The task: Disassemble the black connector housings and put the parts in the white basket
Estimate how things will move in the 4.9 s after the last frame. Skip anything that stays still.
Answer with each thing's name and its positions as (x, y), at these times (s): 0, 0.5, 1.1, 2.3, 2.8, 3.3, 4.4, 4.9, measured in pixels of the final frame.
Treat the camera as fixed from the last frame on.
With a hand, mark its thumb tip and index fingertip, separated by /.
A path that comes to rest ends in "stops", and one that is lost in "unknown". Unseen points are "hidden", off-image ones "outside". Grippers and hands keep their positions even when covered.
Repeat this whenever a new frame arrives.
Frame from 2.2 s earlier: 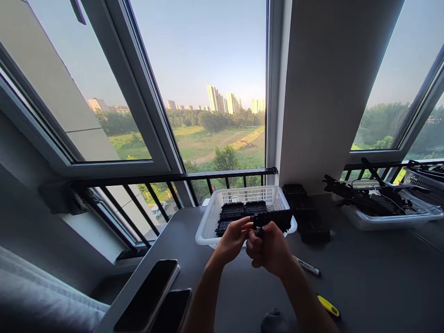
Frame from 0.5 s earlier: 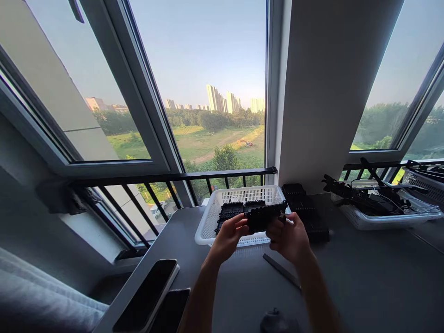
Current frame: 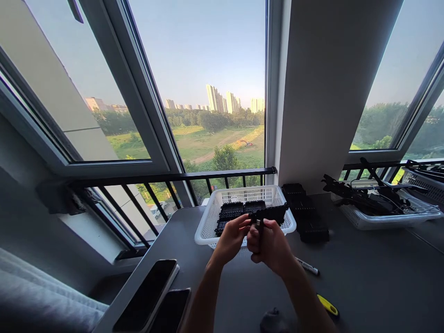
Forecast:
black rectangular plastic connector housing: (268, 215) (258, 206) (264, 221) (267, 218) (265, 217) (264, 212) (257, 210) (268, 214)
blue lighter: (260, 228) (286, 217) (291, 218) (268, 230) (272, 224) (268, 227) hidden (257, 236)
left hand: (253, 227)/(252, 218) (252, 222)/(245, 204) (256, 221)/(254, 219) (254, 228)/(258, 224) (252, 227)/(256, 221) (256, 225)/(256, 219) (246, 215)/(244, 212) (254, 220)/(250, 221)
right hand: (263, 222)/(259, 236) (272, 213)/(279, 216) (278, 212)/(280, 215) (269, 224)/(269, 232) (274, 219)/(273, 228) (268, 218)/(268, 231) unknown

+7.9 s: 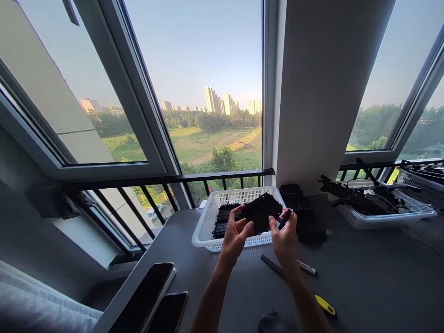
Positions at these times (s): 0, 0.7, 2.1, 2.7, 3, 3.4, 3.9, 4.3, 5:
black rectangular plastic connector housing: (261, 213) (263, 216) (264, 216) (264, 216) (264, 217) (261, 219) (263, 223) (267, 214) (250, 210)
blue lighter: (284, 219) (288, 219) (265, 231) (272, 225) (271, 226) (288, 220) (288, 217) (295, 217) (278, 220)
left hand: (255, 220)/(245, 207) (235, 212)/(237, 219) (255, 225)/(254, 219) (254, 226)/(255, 219) (254, 227)/(256, 220) (254, 224)/(253, 217) (251, 220)/(249, 219) (235, 212)/(242, 220) (244, 216)/(244, 209)
right hand: (272, 217)/(280, 214) (275, 217)/(279, 207) (264, 225)/(263, 235) (273, 221)/(272, 230) (271, 222)/(269, 230) (273, 217)/(283, 226) (271, 221)/(283, 222) (275, 217)/(289, 222) (266, 223)/(269, 215)

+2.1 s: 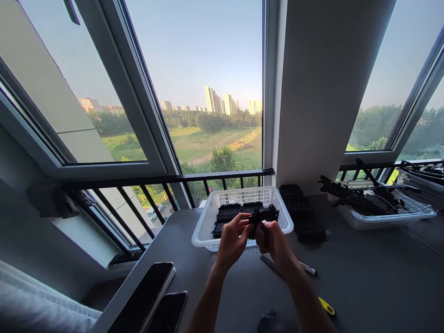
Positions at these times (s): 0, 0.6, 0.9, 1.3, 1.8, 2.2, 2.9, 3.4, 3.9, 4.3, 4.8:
black rectangular plastic connector housing: (264, 216) (264, 216) (264, 217) (261, 219) (263, 222) (267, 214) (250, 210) (262, 214) (257, 206) (261, 208) (268, 213)
blue lighter: (264, 230) (272, 225) (271, 226) (288, 220) (287, 218) (295, 217) (278, 220) (291, 216) (278, 227) (259, 238) (261, 238)
left hand: (255, 225)/(253, 219) (254, 226)/(255, 219) (254, 227)/(256, 219) (254, 224)/(253, 217) (251, 220)/(249, 219) (235, 211)/(242, 220) (244, 216)/(243, 209) (252, 220)/(246, 209) (246, 220)/(241, 210) (247, 221)/(245, 210) (253, 225)/(252, 213)
right hand: (264, 225)/(263, 235) (273, 221)/(272, 230) (270, 221)/(269, 230) (273, 217)/(282, 226) (271, 221)/(283, 221) (274, 217)/(289, 222) (265, 223)/(269, 215) (273, 216)/(284, 218) (277, 216)/(275, 228) (259, 229)/(259, 238) (261, 226)/(263, 236)

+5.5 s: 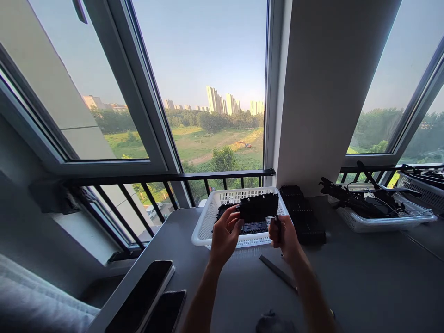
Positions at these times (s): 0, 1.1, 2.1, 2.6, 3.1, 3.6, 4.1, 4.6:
black rectangular plastic connector housing: (259, 207) (273, 229) (272, 228) (268, 227) (263, 223) (261, 228) (262, 230) (255, 225)
blue lighter: (277, 228) (300, 236) (270, 302) (274, 301) stops
flat file with yellow and black handle: (293, 284) (293, 284) (293, 284) (295, 289) (319, 239) (288, 217) (286, 214) (292, 217)
left hand: (244, 219)/(242, 207) (259, 233)/(255, 222) (253, 235)/(253, 235) (248, 233)/(249, 233) (243, 233)/(243, 232) (240, 221)/(232, 209) (257, 226)/(251, 216) (249, 224)/(243, 215)
right hand: (277, 218)/(278, 228) (285, 227)/(287, 230) (276, 302)/(266, 287) (306, 300)/(298, 293) (316, 242)/(310, 244) (278, 219)/(276, 213) (277, 217)/(276, 212) (294, 211)/(291, 223)

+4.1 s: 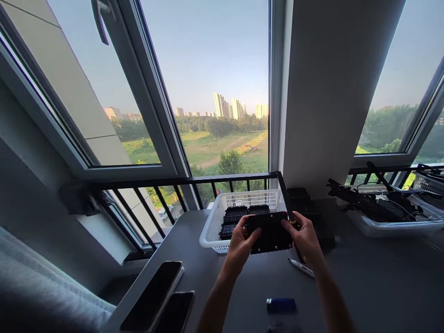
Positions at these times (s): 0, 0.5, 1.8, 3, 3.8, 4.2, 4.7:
black rectangular plastic connector housing: (268, 232) (261, 228) stops
flat file with yellow and black handle: (291, 216) (298, 219) (280, 233) (277, 234) (283, 232) (284, 232) (294, 228)
left hand: (262, 228)/(256, 219) (254, 227)/(249, 218) stops
right hand: (283, 219)/(282, 214) (300, 213)/(297, 226) (272, 227)/(285, 236) (270, 228)/(283, 238) (275, 226)/(288, 236) (277, 226)/(290, 236) (285, 222)/(297, 234)

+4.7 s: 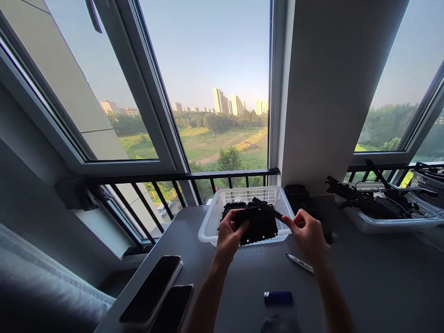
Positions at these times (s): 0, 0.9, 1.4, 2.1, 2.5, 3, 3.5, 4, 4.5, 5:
black rectangular plastic connector housing: (255, 225) (252, 224) (252, 225) (256, 225) (253, 225) (254, 224) (258, 226) (258, 225) (266, 230) (263, 233)
flat file with yellow and black handle: (291, 223) (293, 223) (294, 223) (295, 222) (298, 223) (292, 225) (293, 225) (287, 225) (290, 210) (293, 217)
left hand: (251, 222)/(245, 213) (248, 221)/(242, 212) (248, 221)/(242, 213) (251, 222)/(244, 213) (248, 221)/(241, 213) (250, 222)/(244, 213) (253, 223)/(247, 215) (254, 222)/(248, 213) (264, 228)/(259, 218) (257, 226)/(252, 215)
right hand: (283, 218)/(295, 229) (285, 217)/(298, 228) (286, 217)/(298, 228) (287, 217)/(299, 229) (289, 216)/(301, 228) (283, 218)/(296, 229) (284, 218)/(296, 230) (279, 220)/(292, 231) (273, 220)/(290, 208) (282, 217)/(281, 218)

